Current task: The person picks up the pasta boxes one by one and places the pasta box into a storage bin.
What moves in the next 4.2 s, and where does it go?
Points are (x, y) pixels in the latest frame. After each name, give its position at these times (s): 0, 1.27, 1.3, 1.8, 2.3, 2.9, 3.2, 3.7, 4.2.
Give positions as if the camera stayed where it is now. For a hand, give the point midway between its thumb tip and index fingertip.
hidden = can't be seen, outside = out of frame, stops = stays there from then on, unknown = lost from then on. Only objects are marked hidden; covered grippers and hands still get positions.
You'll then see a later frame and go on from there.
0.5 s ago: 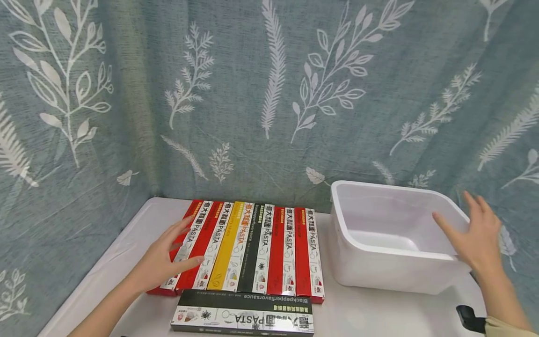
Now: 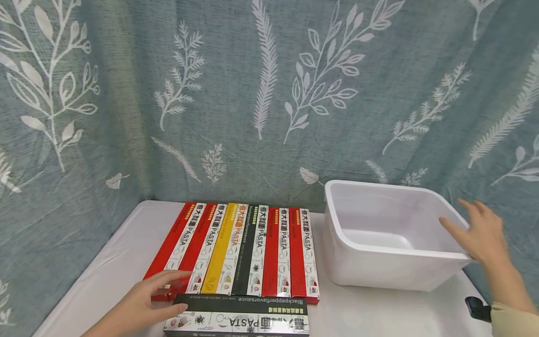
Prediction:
black pasta box: (237, 317) (238, 317) (238, 317) (238, 321) (238, 319) (245, 314) (252, 287) (273, 239) (298, 210)
left hand: (183, 285) (189, 310) (189, 310) (187, 316) (186, 312) (186, 298) (189, 281) (209, 238) (237, 209)
right hand: (436, 206) (430, 214) stops

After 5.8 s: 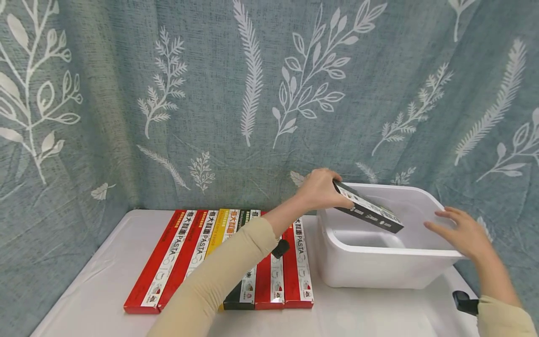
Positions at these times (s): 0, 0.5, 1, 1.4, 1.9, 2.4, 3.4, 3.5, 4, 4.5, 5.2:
black pasta box: (365, 207) (370, 219) (368, 241) stops
left hand: (334, 192) (343, 204) (349, 204) (346, 190) (296, 205) (244, 230) (176, 267) (173, 269) (154, 273) (145, 284) (142, 286)

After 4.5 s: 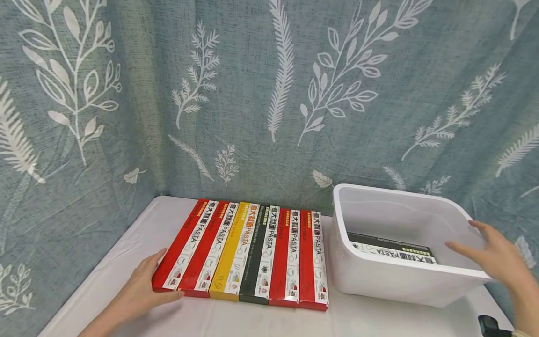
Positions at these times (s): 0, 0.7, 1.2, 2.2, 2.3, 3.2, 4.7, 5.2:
red pasta box: (186, 243) (187, 242) (187, 242) (182, 241) (182, 241) (176, 235) (246, 205) (294, 202)
left hand: (168, 267) (165, 269) (169, 270) (158, 264) (157, 262) (146, 246) (195, 217) (240, 206)

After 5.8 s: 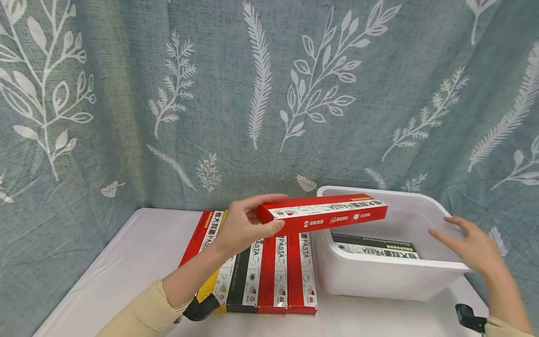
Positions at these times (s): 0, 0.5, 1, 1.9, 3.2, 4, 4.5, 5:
red pasta box: (323, 213) (344, 223) (362, 231) (376, 242) hidden hidden hidden hidden
left hand: (272, 208) (299, 212) (325, 217) (353, 231) (351, 221) (276, 232) (239, 244) (203, 259)

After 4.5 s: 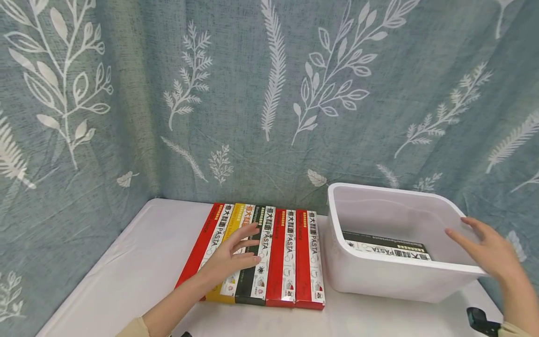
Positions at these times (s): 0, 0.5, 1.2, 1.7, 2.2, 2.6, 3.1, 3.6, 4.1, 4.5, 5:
red pasta box: (205, 247) (205, 247) (205, 247) (205, 247) (207, 245) (207, 246) (205, 245) (205, 246) (203, 241) (201, 236) (197, 234)
left hand: (249, 236) (214, 250) (193, 259) (187, 265) (190, 269) (197, 272) (185, 269) (189, 270) (183, 264) (180, 252) (174, 246)

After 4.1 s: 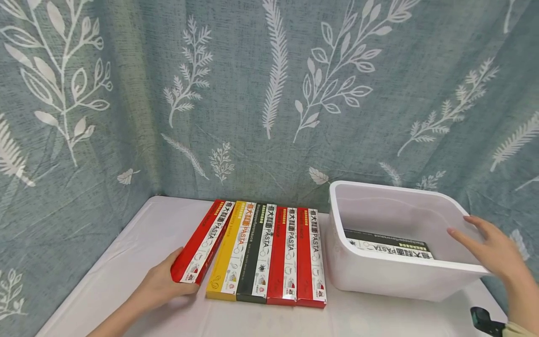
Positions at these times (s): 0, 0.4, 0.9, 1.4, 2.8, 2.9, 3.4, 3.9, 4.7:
red pasta box: (204, 241) (201, 235) (197, 233) (193, 230) (239, 204) (246, 204) (298, 206) (340, 214) (373, 229)
left hand: (184, 262) (181, 250) (174, 244) (167, 242) (200, 221) (207, 219) (251, 213) (290, 214) (333, 214)

